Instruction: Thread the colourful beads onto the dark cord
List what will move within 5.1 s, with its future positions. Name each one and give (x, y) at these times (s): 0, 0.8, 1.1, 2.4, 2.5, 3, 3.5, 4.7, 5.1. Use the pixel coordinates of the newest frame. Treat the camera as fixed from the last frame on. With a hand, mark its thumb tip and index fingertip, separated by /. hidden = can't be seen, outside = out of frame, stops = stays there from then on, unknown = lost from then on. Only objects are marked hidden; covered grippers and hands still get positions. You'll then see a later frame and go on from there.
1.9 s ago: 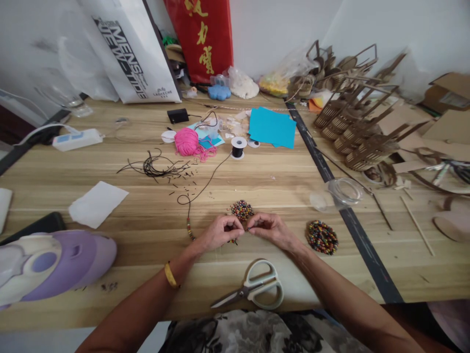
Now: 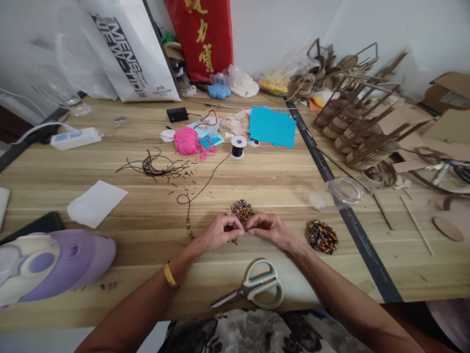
left hand: (245, 233)/(241, 235) (245, 233)/(242, 235) (245, 234)/(242, 236) (243, 225)/(246, 227) (244, 228)/(247, 227) (249, 239)/(246, 238) (247, 232)/(242, 232) stops

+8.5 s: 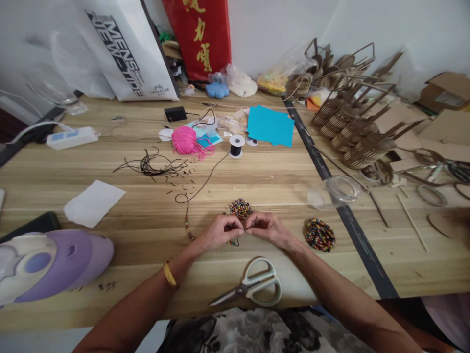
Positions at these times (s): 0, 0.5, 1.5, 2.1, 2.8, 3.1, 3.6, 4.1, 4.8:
left hand: (245, 233)/(242, 235) (244, 232)/(241, 234) (244, 227)/(244, 230) (245, 233)/(241, 233) (246, 236)/(240, 236) (244, 240)/(238, 241) (245, 245)/(245, 241) (245, 236)/(241, 236) (243, 255)/(241, 254)
right hand: (247, 233)/(248, 231) (247, 232)/(248, 232) (252, 230)/(252, 233) (249, 230)/(250, 229) (250, 227)/(248, 233) (251, 227)/(250, 231) (248, 238)/(248, 238) (247, 235)/(246, 235) (258, 211)/(255, 211)

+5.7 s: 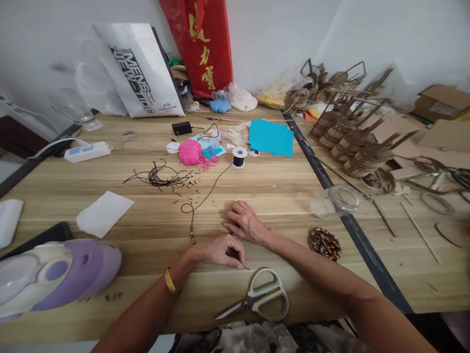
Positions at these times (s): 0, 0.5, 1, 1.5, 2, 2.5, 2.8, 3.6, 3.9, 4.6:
dark cord strung with colourful beads: (230, 252) (230, 252) (230, 250) (230, 249) (230, 249) (231, 262) (230, 260) (228, 255) (227, 255) (217, 252)
left hand: (245, 271)/(243, 271) (244, 270)/(242, 270) (246, 269)/(243, 269) (246, 268)/(244, 268) (246, 267)/(244, 267) (247, 262)/(243, 262) (248, 248)/(243, 249) (241, 234)/(242, 237) (241, 232)/(241, 236) (237, 220)/(235, 223)
right hand: (225, 225)/(228, 223) (229, 222)/(231, 224) (233, 222)/(236, 226) (231, 225)/(233, 221) (234, 220)/(236, 223) (248, 212)/(242, 209) (250, 226)/(246, 206) (260, 216)/(252, 203) (249, 226)/(245, 207) (250, 232)/(247, 214)

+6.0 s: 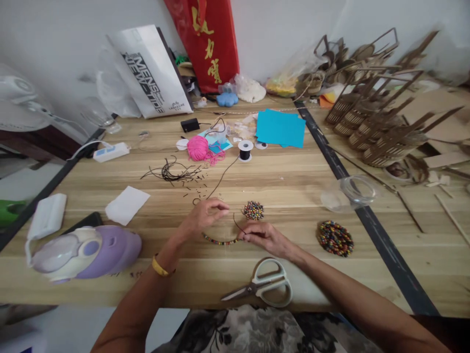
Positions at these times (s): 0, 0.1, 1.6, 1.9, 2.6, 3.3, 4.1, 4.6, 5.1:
dark cord strung with colourful beads: (218, 242) (217, 242) (222, 231) (227, 232) (241, 235) (243, 239) (237, 238) (234, 235) (229, 230)
left hand: (226, 212)/(228, 212) (213, 207)/(214, 208) (206, 219)/(204, 223) (217, 226)/(215, 229) (239, 239)/(236, 239) (247, 235)/(243, 235) (236, 227)/(231, 228) (227, 218)/(224, 219) (221, 214)/(219, 215)
right hand: (244, 238)/(239, 241) (244, 237)/(238, 240) (244, 241)/(245, 243) (247, 243)/(245, 244) (248, 251)/(242, 249) (248, 232)/(246, 234) (251, 236)/(251, 235) (250, 229)/(250, 232) (250, 229)/(250, 231)

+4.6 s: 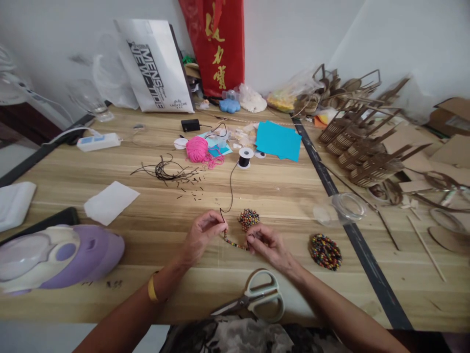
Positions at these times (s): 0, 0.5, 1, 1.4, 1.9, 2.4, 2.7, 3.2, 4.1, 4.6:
dark cord strung with colourful beads: (233, 244) (227, 239) (223, 238) (225, 238) (225, 238) (224, 237) (223, 238) (225, 238) (220, 239) (217, 241)
left hand: (227, 225)/(223, 226) (220, 220)/(218, 222) (213, 212)/(210, 213) (213, 214)/(211, 214) (213, 211)/(209, 210) (216, 209)/(215, 212) (218, 211)/(222, 212) (216, 209)/(222, 211) (221, 217)/(230, 216) (221, 217)/(226, 203)
right hand: (249, 239)/(248, 241) (249, 238)/(248, 241) (249, 236)/(249, 237) (249, 236)/(248, 237) (246, 237)/(247, 240) (246, 236)/(247, 239) (246, 236)/(247, 239) (241, 237)/(240, 237) (224, 227)/(220, 221) (219, 224)/(218, 224)

